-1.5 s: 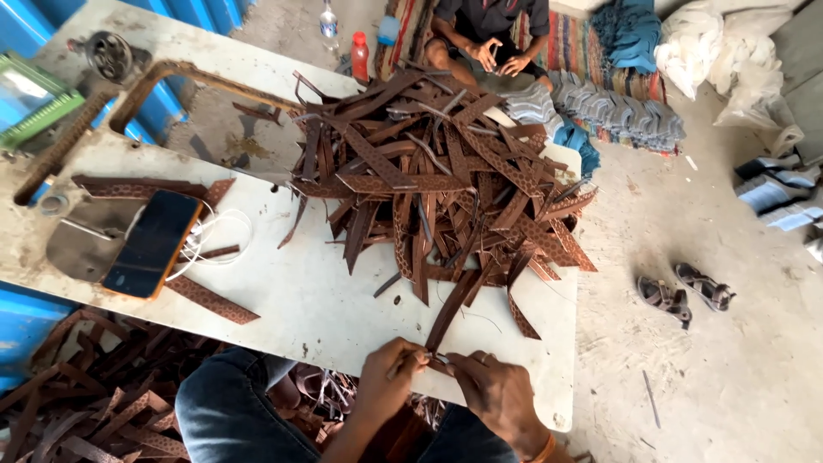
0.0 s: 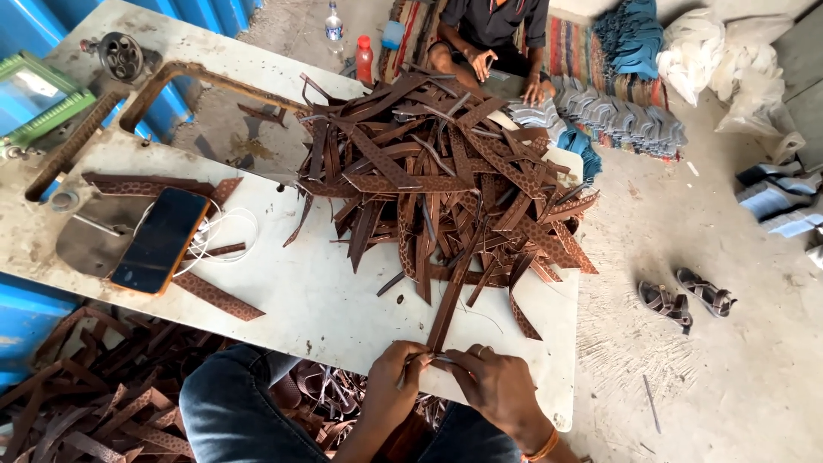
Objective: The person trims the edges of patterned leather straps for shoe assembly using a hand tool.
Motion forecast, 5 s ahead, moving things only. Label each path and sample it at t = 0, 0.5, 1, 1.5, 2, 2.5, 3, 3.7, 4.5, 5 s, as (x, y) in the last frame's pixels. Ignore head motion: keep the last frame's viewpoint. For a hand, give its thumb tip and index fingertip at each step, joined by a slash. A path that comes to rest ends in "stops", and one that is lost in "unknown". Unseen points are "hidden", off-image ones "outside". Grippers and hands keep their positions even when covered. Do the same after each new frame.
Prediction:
left hand: (421, 356)/(423, 354) (417, 357)/(418, 356) (414, 357)/(412, 356) (415, 358)/(413, 357) (409, 356)/(410, 358) (408, 356)/(409, 355) (403, 350)/(409, 356) (401, 351)/(407, 358) (393, 349)/(398, 356) (399, 357)/(397, 356)
right hand: (451, 366)/(446, 354) (450, 372)/(450, 361) (446, 369)/(448, 358) (443, 368)/(442, 362) (440, 370)/(440, 361) (445, 364)/(447, 355) (446, 362)/(446, 357) (433, 367)/(434, 364) (430, 362)/(430, 355) (429, 362)/(436, 355)

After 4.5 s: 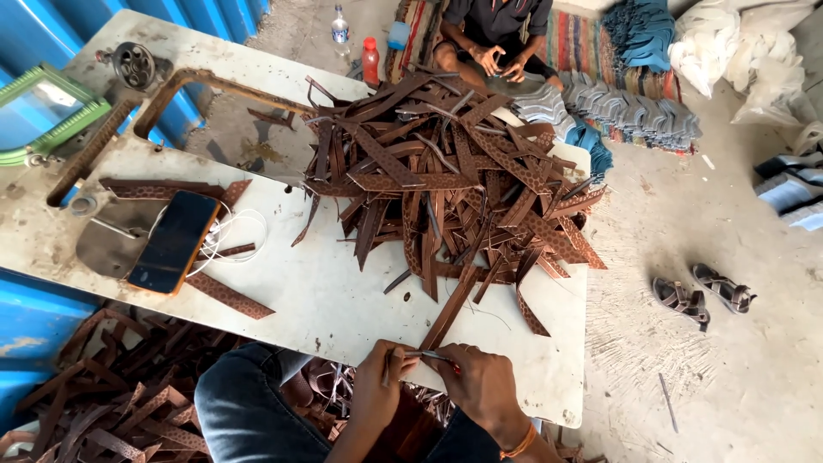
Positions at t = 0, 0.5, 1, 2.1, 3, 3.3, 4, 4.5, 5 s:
small red-handled thread snips: (440, 359) (439, 362) (439, 362) (435, 369) (463, 420) (486, 378) (538, 285) hidden hidden
brown patterned leather strap: (442, 327) (443, 325) (443, 327) (438, 329) (455, 369) hidden hidden hidden hidden
brown patterned leather strap: (413, 183) (413, 183) (413, 183) (413, 183) (413, 183) (413, 183) (519, 253) (468, 355) (445, 312)
left hand: (400, 348)/(405, 356) (406, 357)/(404, 356) (396, 347)/(401, 356) (390, 359)/(398, 362) (310, 372)/(322, 381) (364, 394)/(365, 397) unknown
right hand: (437, 362)/(436, 354) (435, 361)/(442, 355) (435, 367)/(438, 355) (428, 372)/(433, 362) (438, 420)/(449, 395) (378, 404)/(376, 378) (511, 272)/(509, 291) unknown

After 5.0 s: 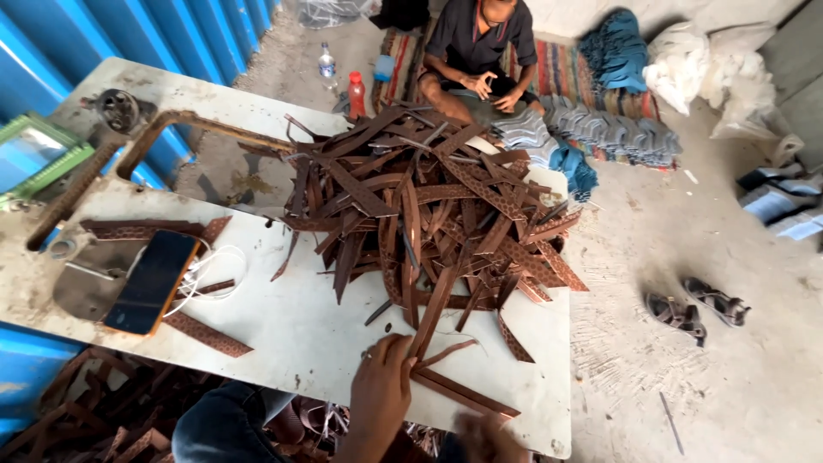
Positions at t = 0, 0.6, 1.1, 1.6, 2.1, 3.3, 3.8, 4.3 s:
small red-handled thread snips: hidden (455, 365) (437, 389) (451, 386) (428, 379) (426, 374) (426, 373) (434, 380)
left hand: (411, 360)/(406, 339) (414, 382)/(410, 370) (425, 394)/(419, 376) (409, 368)/(407, 374) (413, 366)/(408, 372) (411, 371)/(408, 370) stops
right hand: (470, 449)/(477, 438) (441, 365)/(458, 337) (423, 393)/(431, 386) (441, 384)/(449, 362) (434, 385)/(435, 374) (432, 379)/(433, 367) (432, 379)/(432, 368) (436, 384)/(438, 373)

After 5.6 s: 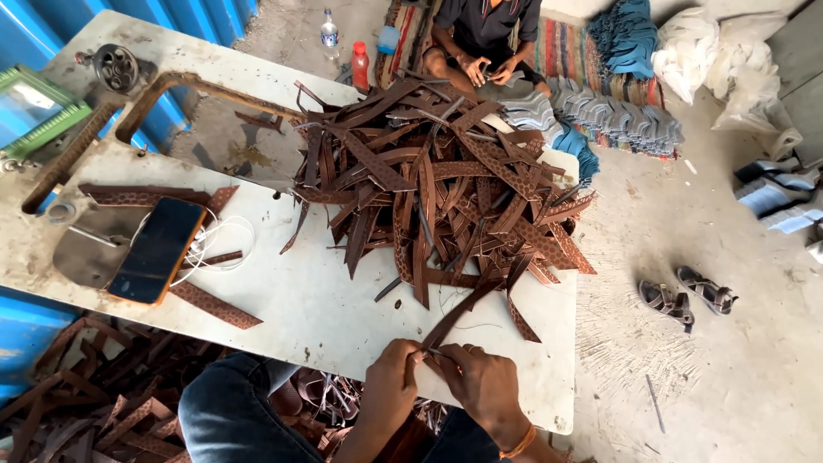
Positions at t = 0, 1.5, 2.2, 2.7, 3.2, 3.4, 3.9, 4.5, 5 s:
small red-handled thread snips: (437, 354) (444, 359) (449, 353) (448, 366) (430, 229) (438, 181) (554, 316) (476, 381) (489, 374)
brown patterned leather strap: (426, 190) (426, 190) (426, 190) (426, 190) (426, 190) (426, 236) (506, 353) (431, 325) (451, 325)
left hand: (414, 352)/(413, 351) (404, 346)/(404, 350) (380, 351)/(389, 350) (378, 410)/(379, 420) (383, 389)/(379, 383) (381, 385)/(378, 376) (390, 397)/(389, 386) (415, 377)/(419, 361) (434, 366)/(429, 352)
right hand: (440, 359)/(443, 350) (440, 361)/(445, 350) (444, 352)/(446, 345) (433, 373)/(447, 357) (414, 227)/(422, 216) (422, 186)/(445, 179) (526, 316)/(510, 308) (461, 381)/(468, 358) (482, 376)/(479, 351)

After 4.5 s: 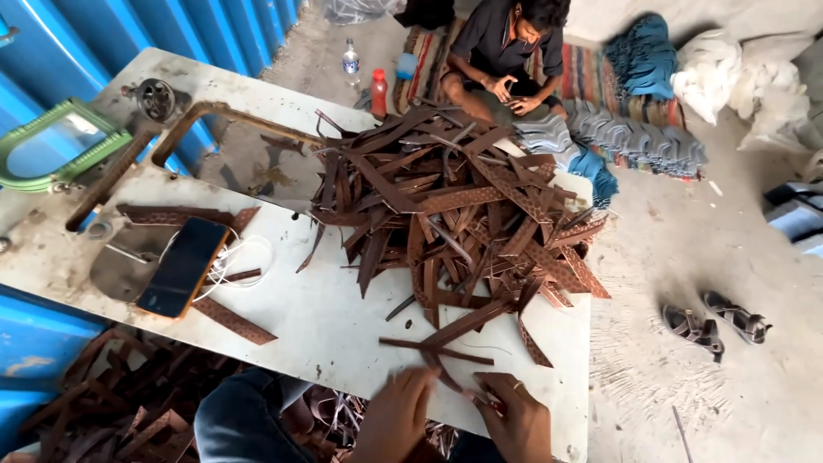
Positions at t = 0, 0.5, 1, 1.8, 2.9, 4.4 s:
small red-handled thread snips: (489, 399) (502, 391) (447, 384) (468, 384) (463, 377) (460, 379)
brown patterned leather strap: (444, 341) (463, 342) (464, 331) (473, 338) (471, 336) (465, 335)
left hand: (428, 394)/(432, 378) (447, 382)/(442, 369) (441, 387)/(437, 375) (444, 374)/(443, 373) (447, 374)/(443, 375) (438, 374)/(439, 373)
right hand: (473, 399)/(480, 376) (494, 394)/(491, 368) (462, 386)/(456, 366) (469, 390)/(475, 367) (468, 383)/(467, 370) (463, 383)/(467, 371)

